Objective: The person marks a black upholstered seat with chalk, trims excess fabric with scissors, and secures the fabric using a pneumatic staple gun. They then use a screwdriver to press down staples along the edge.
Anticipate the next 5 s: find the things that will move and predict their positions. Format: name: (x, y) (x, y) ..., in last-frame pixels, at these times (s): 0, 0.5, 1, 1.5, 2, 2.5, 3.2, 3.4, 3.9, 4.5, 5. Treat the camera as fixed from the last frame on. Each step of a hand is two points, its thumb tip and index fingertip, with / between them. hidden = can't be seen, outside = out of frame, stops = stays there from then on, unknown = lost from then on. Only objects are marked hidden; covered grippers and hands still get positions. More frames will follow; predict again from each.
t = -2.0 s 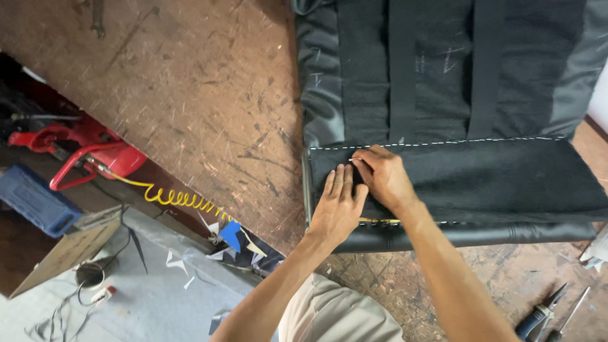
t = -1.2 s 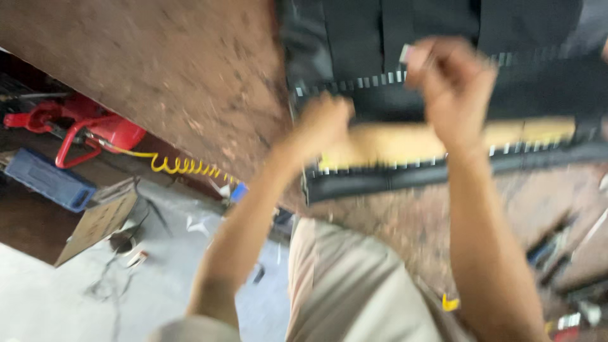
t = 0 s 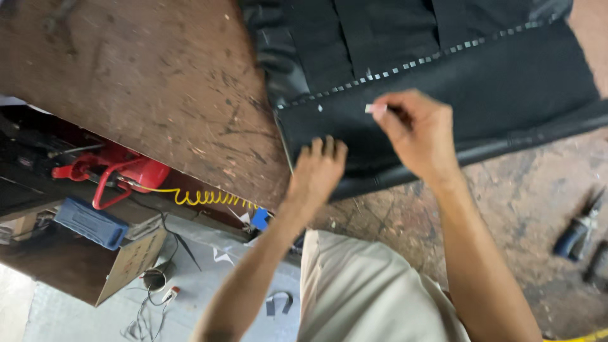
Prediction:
black upholstered seat: (418, 57) (414, 50) (414, 50) (414, 50) (414, 50) (414, 50) (427, 33) (432, 29) (411, 36) stops
short chalk pencil: (378, 109) (339, 138) (338, 143) (338, 146) (416, 128) (557, 217) outside outside outside (541, 91) (535, 98)
left hand: (334, 159)/(336, 143) (340, 179)/(339, 158) (342, 180)/(341, 161) (345, 183)/(342, 163) (340, 187)/(347, 162) (498, 148)/(535, 121) (506, 83)/(514, 62) (510, 119)/(520, 103) (522, 133)/(525, 132) (521, 143)/(518, 141) (518, 145)/(515, 142)
right hand: (377, 111)/(379, 104) (340, 138)/(340, 133) (339, 143)/(337, 137) (340, 147)/(338, 142) (417, 131)/(420, 128) (555, 221)/(563, 215) outside outside outside (542, 91)/(539, 87) (539, 97)/(538, 90)

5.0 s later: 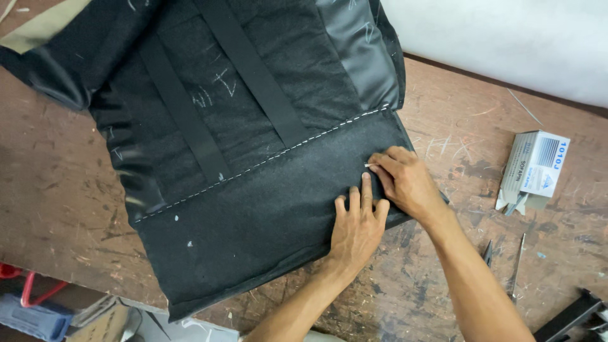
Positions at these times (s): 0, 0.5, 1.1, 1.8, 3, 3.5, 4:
black upholstered seat: (242, 128) (242, 128) (255, 130) (248, 124) (258, 121) stops
short chalk pencil: (371, 166) (367, 129) (544, 116) (433, 138) (359, 131) (371, 113) (466, 222)
left hand: (377, 210)/(373, 207) (373, 210)/(373, 204) (344, 128)/(346, 107) (355, 161)/(356, 152) (373, 175)/(367, 160) (379, 183)/(370, 166) (362, 230)/(371, 206)
right hand: (374, 166)/(373, 159) (365, 130)/(365, 125) (534, 114)/(537, 107) (432, 141)/(432, 132) (360, 130)/(360, 126) (379, 117)/(381, 112) (462, 222)/(463, 214)

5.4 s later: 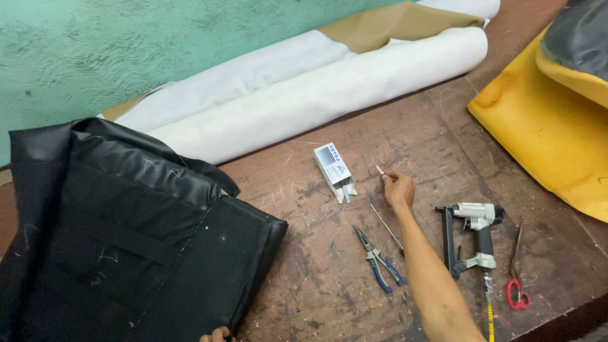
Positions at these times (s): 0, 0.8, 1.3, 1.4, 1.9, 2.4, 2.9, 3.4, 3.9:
black upholstered seat: (143, 247) (99, 294) (111, 296) (113, 293) (105, 308) (104, 307) (94, 312) (87, 307) (95, 301)
short chalk pencil: (381, 172) (360, 171) stops
left hand: (231, 320)/(224, 316) outside outside outside outside outside outside outside outside
right hand: (382, 170)/(385, 169) (359, 218)/(360, 212) (266, 199)/(282, 194) (266, 203)/(277, 203) (271, 203)/(267, 198) (244, 186)/(250, 199) (244, 202)/(232, 195) (261, 218)/(252, 209) (266, 204)/(258, 207)

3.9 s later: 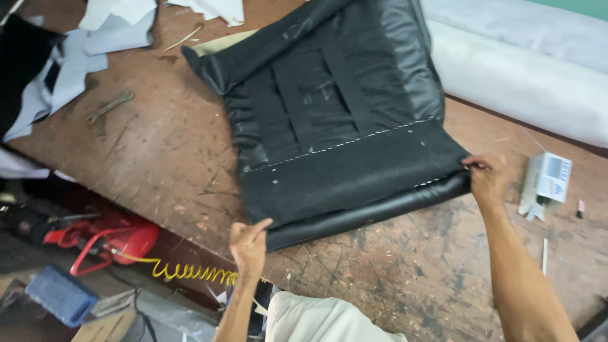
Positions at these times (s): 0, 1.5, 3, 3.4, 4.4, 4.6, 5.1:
black upholstered seat: (333, 119) (340, 115) (334, 125) (334, 126) (351, 146) (321, 150) (328, 165)
left hand: (263, 230)/(266, 219) (244, 169)/(246, 155) (257, 225)/(256, 219) (259, 242)/(254, 229) unknown
right hand: (470, 162)/(465, 158) (457, 118)/(471, 106) (467, 163)/(477, 153) (473, 165)/(469, 164) (416, 262)/(420, 265) (382, 291)/(387, 293) (375, 291)/(388, 298)

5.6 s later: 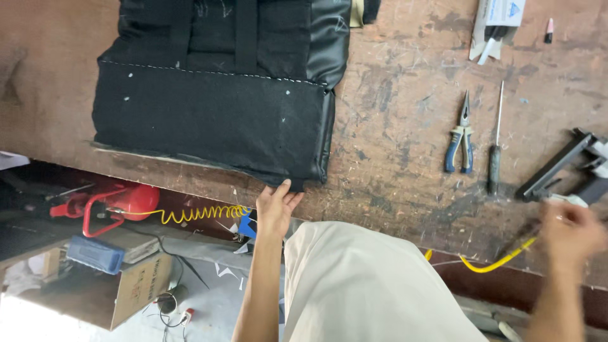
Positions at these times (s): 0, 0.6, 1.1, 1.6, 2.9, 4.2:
black upholstered seat: (220, 71) (220, 71) (223, 68) (234, 67) (211, 75) (253, 75)
red-handled scissors: (572, 244) (568, 242) (564, 243) (568, 246) (607, 246) (393, 195)
left hand: (286, 183)/(285, 178) (280, 182)/(283, 179) (268, 172)/(267, 169) (272, 187)/(277, 188) (293, 179)/(292, 176) (299, 177)/(304, 176)
right hand: (546, 203)/(549, 204) (578, 208)/(575, 229) (573, 217)/(589, 225) (594, 226)/outside (583, 224)/(581, 227) (421, 218)/(415, 208)

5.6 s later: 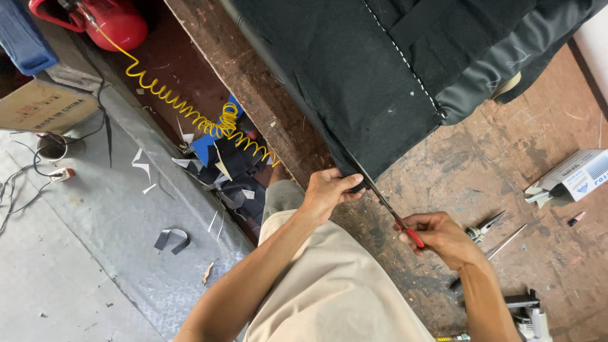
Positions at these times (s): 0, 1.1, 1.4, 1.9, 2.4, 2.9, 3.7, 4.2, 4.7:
black upholstered seat: (399, 52) (402, 17) (399, 5) outside outside outside outside outside outside
red-handled scissors: (389, 209) (368, 179) (368, 179) (365, 173) (361, 163) (349, 144) (322, 107) (325, 110) (316, 98)
left hand: (359, 177)/(360, 177) (345, 159)/(332, 159) (322, 111)/(319, 123) (311, 123)/(317, 130) (312, 123)/(317, 132) (311, 125)/(316, 133) (311, 127)/(316, 135) (266, 37)/(264, 45) (258, 52)/(266, 55)
right hand: (401, 239)/(396, 231) (375, 200)/(373, 197) (373, 198)/(371, 196) (371, 195)/(368, 191) (366, 183)/(364, 182) (352, 161)/(352, 162) (325, 123)/(324, 123) (327, 127)/(327, 126) (320, 115)/(320, 117)

